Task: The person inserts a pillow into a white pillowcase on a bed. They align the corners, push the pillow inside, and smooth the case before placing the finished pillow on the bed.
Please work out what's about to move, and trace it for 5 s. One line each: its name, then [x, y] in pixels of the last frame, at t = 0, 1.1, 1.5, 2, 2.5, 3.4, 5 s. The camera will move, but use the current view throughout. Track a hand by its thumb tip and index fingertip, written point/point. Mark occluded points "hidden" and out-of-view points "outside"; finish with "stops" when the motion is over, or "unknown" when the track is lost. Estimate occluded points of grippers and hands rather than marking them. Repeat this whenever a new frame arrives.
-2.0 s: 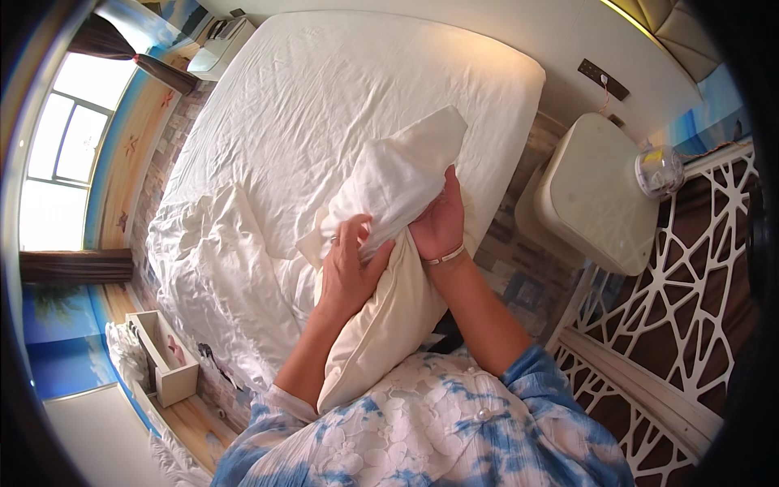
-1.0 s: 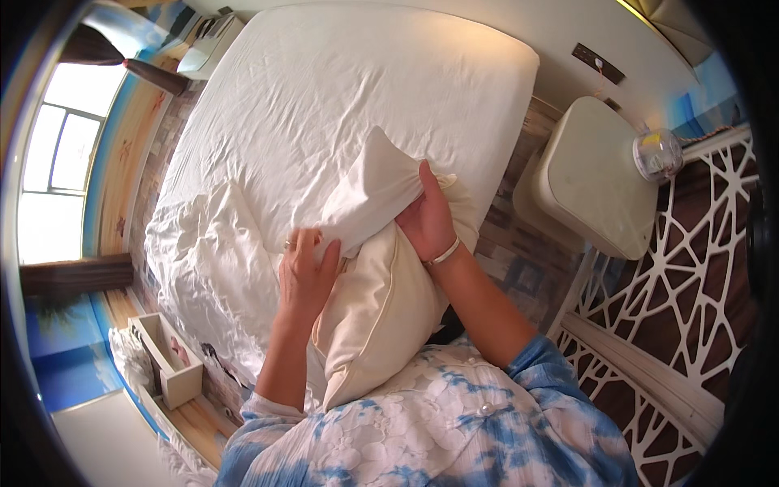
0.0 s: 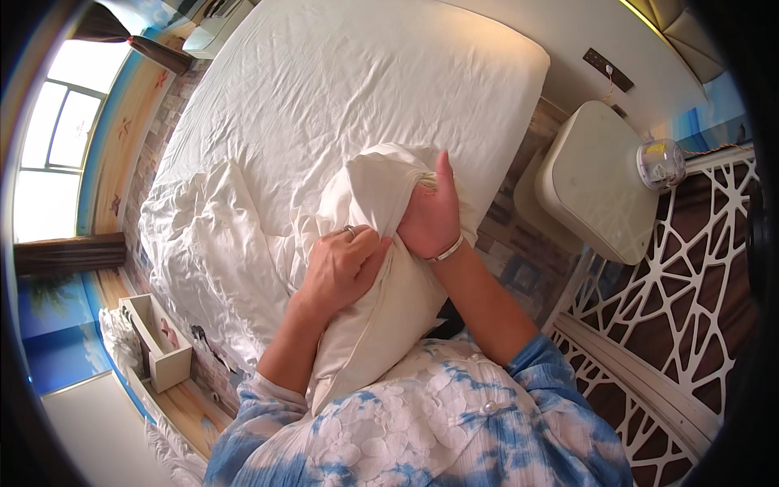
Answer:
cream pillow: [387, 304] [408, 262] [426, 266] [424, 222] [428, 201] [409, 234] [417, 254]
white pillowcase: [371, 189] [380, 187] [368, 190] [344, 188] [339, 175] [333, 205] [344, 210]
left hand: [386, 242]/[363, 257] [388, 217]/[384, 198] [401, 225]/[394, 225] [366, 218]/[358, 209] [349, 212]/[343, 199] [290, 233]/[308, 224] [299, 240]/[293, 234]
right hand: [441, 154]/[379, 157] [362, 363]/[348, 317] [414, 255]/[426, 238] [373, 216]/[365, 212] [367, 191]/[351, 188] [361, 191]/[328, 204] [325, 246]/[317, 247]

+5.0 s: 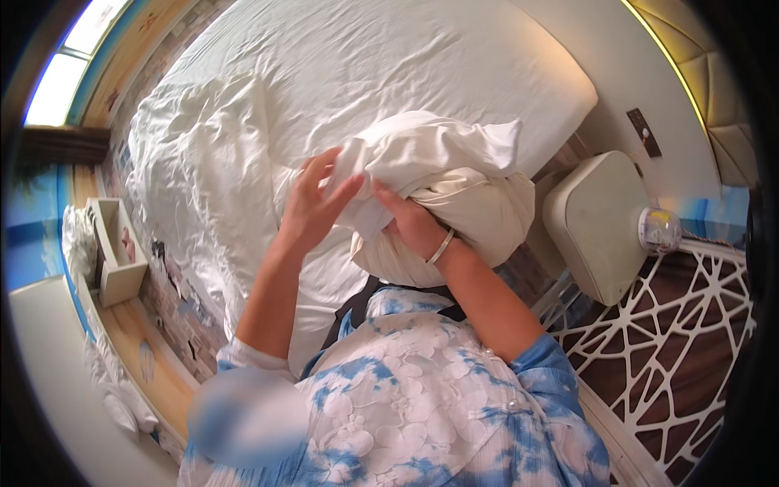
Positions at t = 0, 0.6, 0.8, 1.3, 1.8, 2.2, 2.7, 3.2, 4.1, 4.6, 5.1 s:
cream pillow: [469, 225] [476, 202] [499, 190] [453, 183] [447, 168] [434, 157] [413, 167] [356, 174] [295, 171] [355, 178] hidden
white pillowcase: [408, 156] [405, 132] [416, 112] [454, 94] [442, 84] [397, 80] [387, 80] [371, 86] [335, 107] [340, 99] [309, 163]
left hand: [351, 170]/[339, 162] [343, 144]/[345, 140] [357, 127]/[357, 123] [397, 92]/[395, 89] [388, 80]/[378, 62] [452, 185]/[448, 149] [378, 144]/[367, 123] [437, 192]/[421, 149] [344, 155]/[340, 139] [297, 128]/[305, 112] [261, 210]/[268, 203]
right hand: [376, 186]/[358, 185] [397, 156]/[382, 152] [467, 107]/[444, 105] [550, 92]/[519, 78] [505, 83]/[487, 70] [462, 73]/[441, 64] [500, 92]/[481, 83] [448, 104]/[436, 100] [418, 137]/[406, 136] [435, 132]/[417, 128] [395, 161]/[378, 161]

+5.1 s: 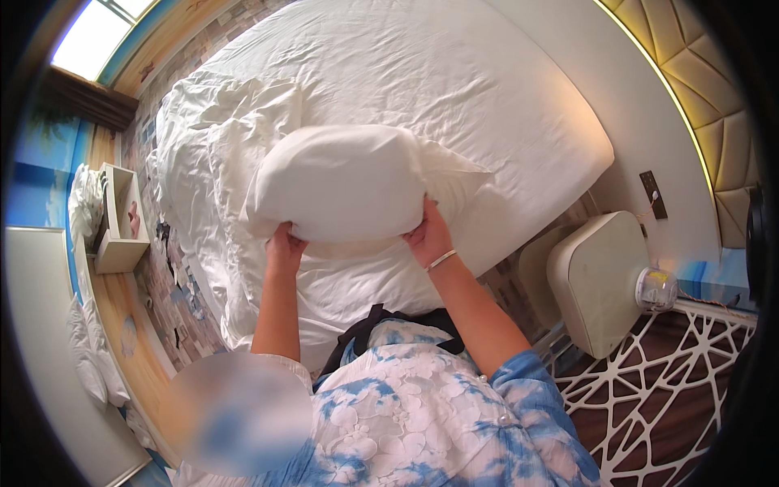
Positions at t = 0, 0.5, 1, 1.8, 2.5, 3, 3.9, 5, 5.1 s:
white pillowcase: [343, 183] [393, 179] [481, 152] [457, 153] [457, 242] [472, 210] [419, 213] [380, 285] [353, 312]
left hand: [286, 217]/[294, 212] [328, 208]/[346, 200] [446, 185]/[455, 178] [383, 190]/[393, 187] [414, 302]/[423, 218] [364, 176]/[392, 146] [430, 297]/[421, 266] [300, 350]/[312, 343] [267, 382]/[277, 371]
right hand: [425, 198]/[410, 194] [471, 196]/[453, 193] [478, 208]/[461, 204] [498, 201]/[476, 189] [520, 237]/[525, 226] [546, 297]/[538, 282] [435, 229]/[433, 201] [502, 158]/[498, 172] [513, 173]/[505, 179]

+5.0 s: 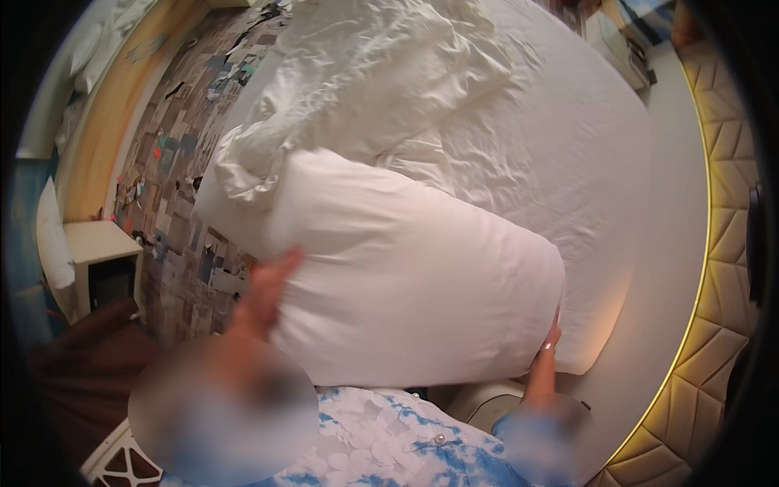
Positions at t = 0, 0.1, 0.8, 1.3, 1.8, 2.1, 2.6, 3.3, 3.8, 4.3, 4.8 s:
white pillowcase: [408, 278] [376, 268] [316, 261] [309, 258] [310, 233] [305, 227] [331, 239] [322, 236] [196, 217] [119, 222] [22, 242]
left hand: [294, 250]/[303, 252] [225, 239]/[241, 235] [219, 310]/[230, 297] [188, 241]/[202, 229] [220, 274]/[226, 266] [239, 297]/[237, 288] [250, 316]/[237, 306] [244, 278]/[249, 280] [145, 278]/[149, 268] [113, 289]/[120, 289] [43, 289]/[45, 280]
right hand: [563, 305]/[544, 303] [561, 323]/[545, 315] [283, 223]/[286, 206] [241, 168]/[242, 175] [227, 142]/[238, 145] [231, 130]/[246, 134] [374, 178]/[382, 171] [377, 188]/[397, 201] [145, 189]/[161, 195] [66, 200]/[68, 195] unknown

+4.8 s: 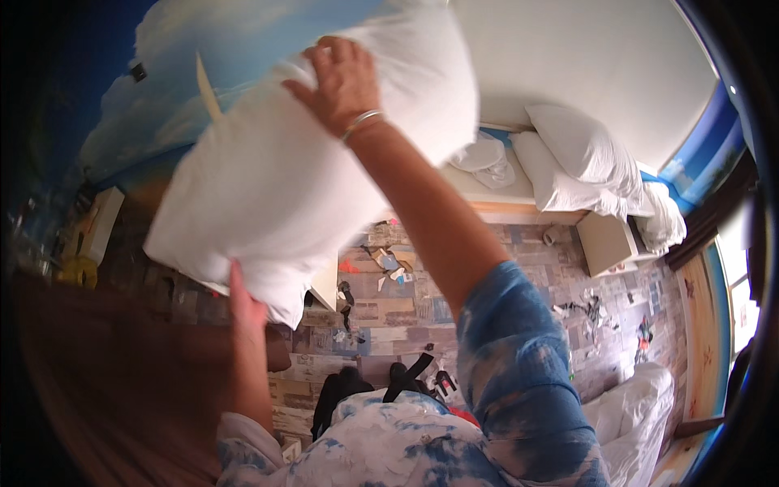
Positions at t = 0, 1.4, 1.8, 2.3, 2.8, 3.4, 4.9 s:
white pillowcase: [304, 158] [347, 239] stops
white duvet: [627, 420] [627, 420] [627, 420] outside outside outside outside
left hand: [235, 260]/[250, 249] [381, 377]/[372, 374] [475, 371]/[469, 370] [572, 447]/[569, 440] outside outside outside
right hand: [293, 82]/[310, 60] outside outside outside outside outside unknown

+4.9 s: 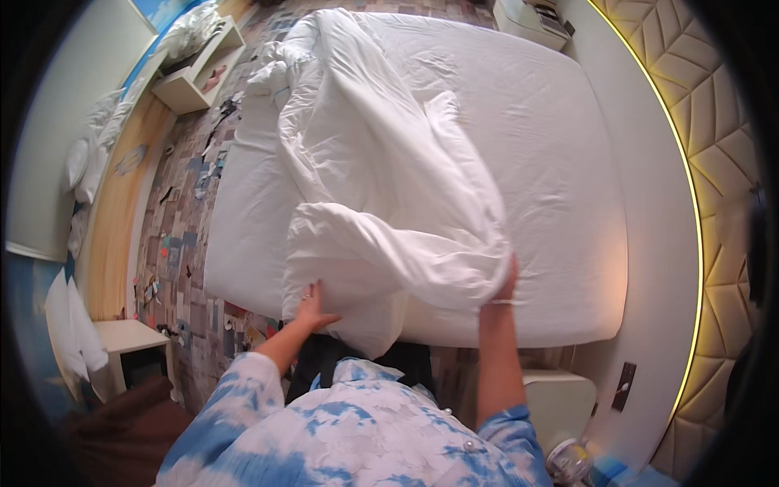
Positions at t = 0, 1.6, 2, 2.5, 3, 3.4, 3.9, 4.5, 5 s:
white duvet: [383, 183] [384, 181] [472, 186] [508, 193] [477, 182] [457, 188] [396, 200] [337, 176] [330, 170]
left hand: [339, 318]/[316, 280] [302, 300]/[310, 293] [270, 250]/[268, 254] [458, 273]/[454, 245] [462, 304]/[455, 292] [476, 300]/[469, 292] [427, 320]/[410, 291] [332, 308]/[321, 302] [342, 279]/[344, 280]
right hand: [511, 253]/[492, 243] [509, 253]/[492, 247] [623, 239]/[611, 217] [685, 224]/[679, 212] [648, 202]/[651, 198] [518, 311]/[527, 285] [462, 287]/[474, 249] [329, 254]/[332, 220] [328, 222]/[332, 219]

